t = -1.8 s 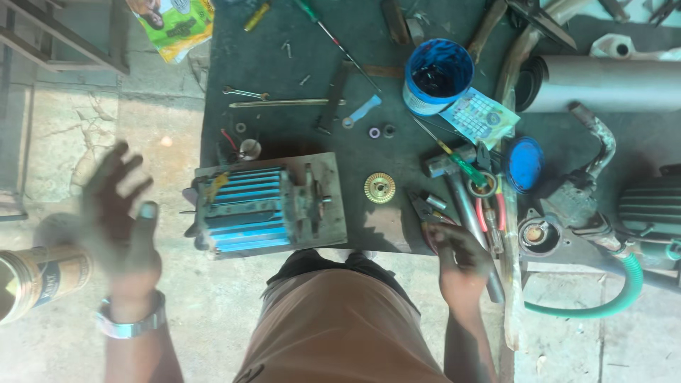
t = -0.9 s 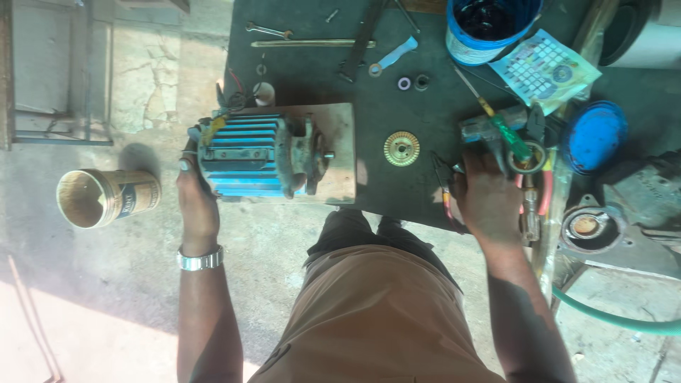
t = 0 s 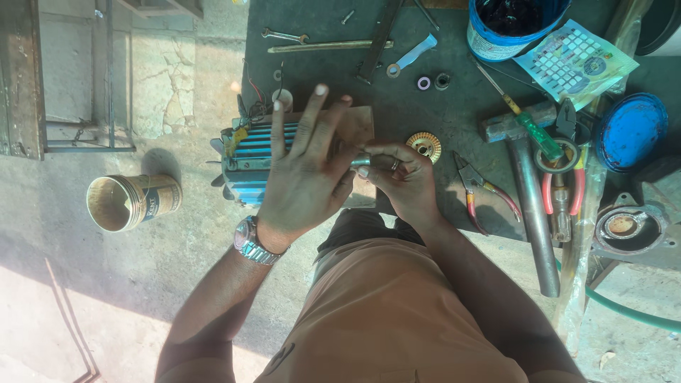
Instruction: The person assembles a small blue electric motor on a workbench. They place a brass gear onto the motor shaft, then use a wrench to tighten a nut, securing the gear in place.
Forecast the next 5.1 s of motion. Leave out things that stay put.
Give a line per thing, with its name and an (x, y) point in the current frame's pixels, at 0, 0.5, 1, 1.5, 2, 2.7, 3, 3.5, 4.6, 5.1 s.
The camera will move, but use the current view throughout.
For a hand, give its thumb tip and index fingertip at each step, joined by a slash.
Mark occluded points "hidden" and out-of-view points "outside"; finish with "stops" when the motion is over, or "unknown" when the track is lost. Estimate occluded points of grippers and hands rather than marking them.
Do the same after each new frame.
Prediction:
red and yellow handled snip pliers: (475, 186) (475, 186) (481, 189) (442, 168) (456, 176) (505, 167) (403, 172) (472, 177) (399, 182) (450, 172)
left hand: (355, 175)/(363, 138) (357, 172)/(346, 158) (361, 173)/(354, 159) (360, 170)/(349, 160) (359, 169)/(347, 157) (356, 172)/(344, 160) (358, 174)/(348, 162) (356, 176)/(347, 165) (363, 178)/(349, 156) (359, 172)/(349, 163)
right hand: (365, 172)/(369, 149) (434, 170)/(454, 136) (476, 199)/(496, 178) (435, 175)/(437, 155) (443, 174)/(465, 145) (493, 175)/(519, 151) (403, 182)/(414, 150) (448, 187)/(496, 132) (387, 195)/(414, 138) (438, 170)/(468, 137)

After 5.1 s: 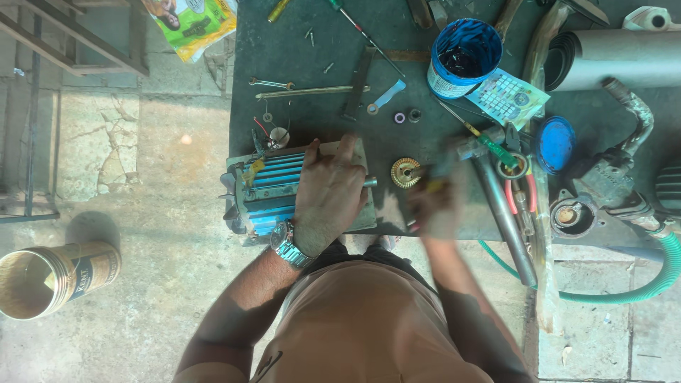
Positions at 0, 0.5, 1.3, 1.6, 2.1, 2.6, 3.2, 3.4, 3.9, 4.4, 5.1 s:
blue electric motor on wooden base: (287, 189) (289, 189) (298, 188) (299, 190) (303, 191) (296, 193) (298, 198) (299, 195) (299, 193) (311, 196) (294, 198)
short metal sleeve: (368, 182) (369, 181) (375, 180) (376, 181) (378, 182) (409, 193) (423, 210) (420, 207) (420, 207) hidden hidden
red and yellow handled snip pliers: (433, 184) (470, 176) (436, 173) (406, 186) (463, 194) (450, 189) stops
left hand: (362, 191)/(353, 184) (363, 191)/(350, 184) (370, 189)/(357, 182) (373, 188)/(362, 174) (374, 194)/(365, 182) (414, 210)/(413, 184) (237, 195)/(217, 167) (242, 193)/(228, 166) (235, 183)/(232, 159) (234, 187)/(232, 152) (215, 191)/(243, 166)
right hand: (423, 184)/(441, 156) (475, 171)/(488, 145) (420, 187)/(443, 132) (392, 198)/(409, 143) (450, 197)/(455, 170) (406, 194)/(405, 169) (411, 217)/(416, 201) (405, 214)/(418, 193) (367, 186)/(375, 179) (376, 175)/(372, 180) (386, 158)/(404, 177)

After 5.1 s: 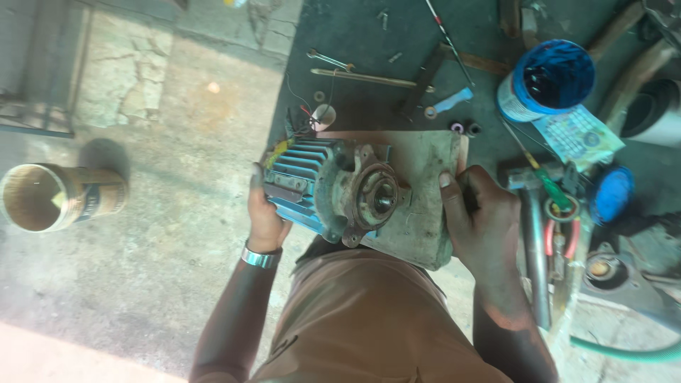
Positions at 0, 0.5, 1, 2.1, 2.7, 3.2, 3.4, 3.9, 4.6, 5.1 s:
blue electric motor on wooden base: (330, 189) (322, 197) (328, 195) (318, 192) (315, 194) (313, 196) (314, 198) (320, 199) (324, 197) (326, 196)
left hand: (251, 166)/(283, 143) (253, 167)/(285, 161) (249, 176)/(283, 161) (239, 177)/(275, 161) (230, 168)/(279, 156) (240, 170)/(277, 161) (250, 175)/(275, 165) (228, 184)/(248, 188) (253, 164)/(275, 157) (222, 178)/(242, 165)
right hand: (446, 179)/(459, 202) (422, 183)/(434, 135) (436, 185)/(447, 142) (420, 178)/(428, 136) (416, 178)/(429, 136) (415, 180)/(426, 138) (415, 180)/(429, 139) (421, 182)/(433, 146) (433, 180)/(443, 146) (434, 181)/(442, 144)

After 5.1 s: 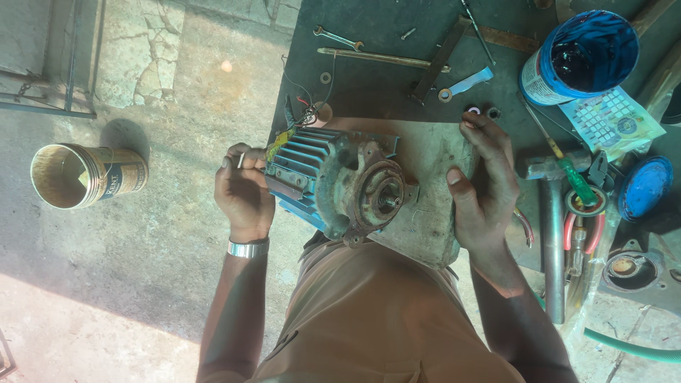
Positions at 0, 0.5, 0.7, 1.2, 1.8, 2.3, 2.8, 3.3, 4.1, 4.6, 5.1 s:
blue electric motor on wooden base: (332, 181) (332, 183) (334, 185) (333, 185) (331, 186) (317, 170) (327, 164) (341, 163) (348, 171) stops
left hand: (223, 160)/(244, 146) (229, 154)/(251, 147) (241, 160)/(262, 138) (249, 153)/(276, 141) (265, 154)/(295, 138) (248, 142)/(277, 125) (263, 142)/(290, 117) (282, 139)/(304, 116) (282, 118)/(280, 85) (274, 52)/(266, 64) (268, 125)/(258, 99)
right hand: (448, 172)/(461, 130) (450, 173)/(465, 128) (451, 174)/(466, 129) (450, 176)/(475, 125) (425, 200)/(466, 133) (410, 181)/(442, 117) (415, 167)/(435, 113) (425, 167)/(436, 118) (488, 171)/(484, 145) (522, 198)/(531, 188) (474, 188)/(475, 174)

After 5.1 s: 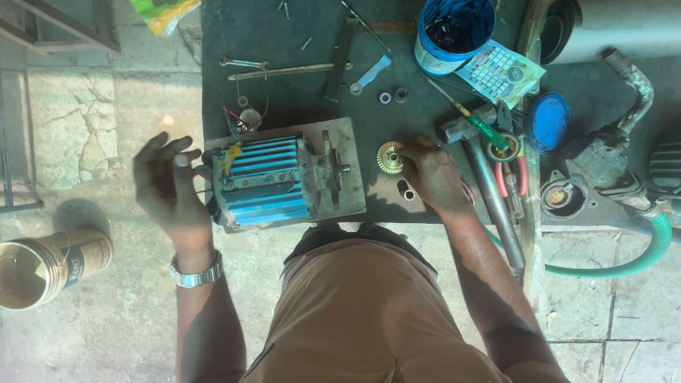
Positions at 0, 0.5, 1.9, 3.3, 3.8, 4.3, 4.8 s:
blue electric motor on wooden base: (272, 179) (272, 179) (271, 178) (265, 172) (267, 176) (256, 178) (256, 173)
left hand: (181, 155)/(166, 135) (194, 179)/(196, 175) (180, 171)/(208, 154) (177, 164)/(201, 150) (178, 168)/(201, 152) (172, 169)/(191, 156) (172, 169)/(191, 153)
right hand: (402, 163)/(399, 151) (396, 166)/(395, 158) (423, 149)/(417, 140) outside outside (455, 47)/(447, 32) (447, 58)/(437, 50)

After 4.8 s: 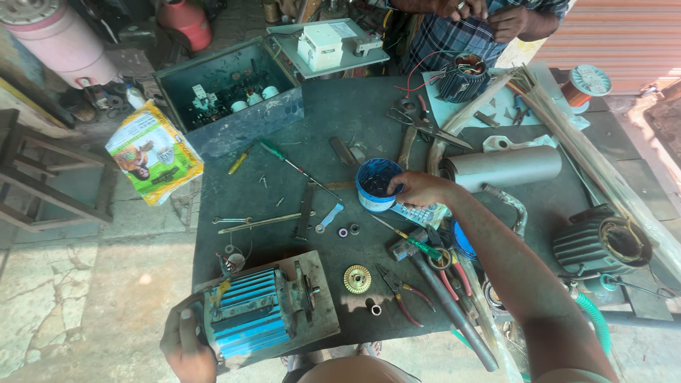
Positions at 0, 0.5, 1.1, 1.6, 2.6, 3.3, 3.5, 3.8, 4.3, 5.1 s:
blue electric motor on wooden base: (255, 310) (261, 315) (261, 299) (268, 306) (261, 290) (261, 285) stops
left hand: (182, 312)/(199, 295) (187, 298)/(203, 284) (199, 295)/(214, 282) (200, 308)/(214, 295) (195, 300)/(198, 281) (192, 300)/(204, 284) (192, 301)/(205, 284) (193, 299)/(205, 284) (194, 303)/(205, 285) (187, 302)/(201, 284)
right hand: (398, 201)/(389, 196) (396, 211)/(387, 208) (395, 206)/(382, 203) (409, 173)/(386, 167) (334, 277)/(327, 260) (330, 275)/(324, 262) (331, 276)/(325, 264) (334, 274)/(331, 265) (371, 221)/(353, 215) (396, 185)/(398, 176)

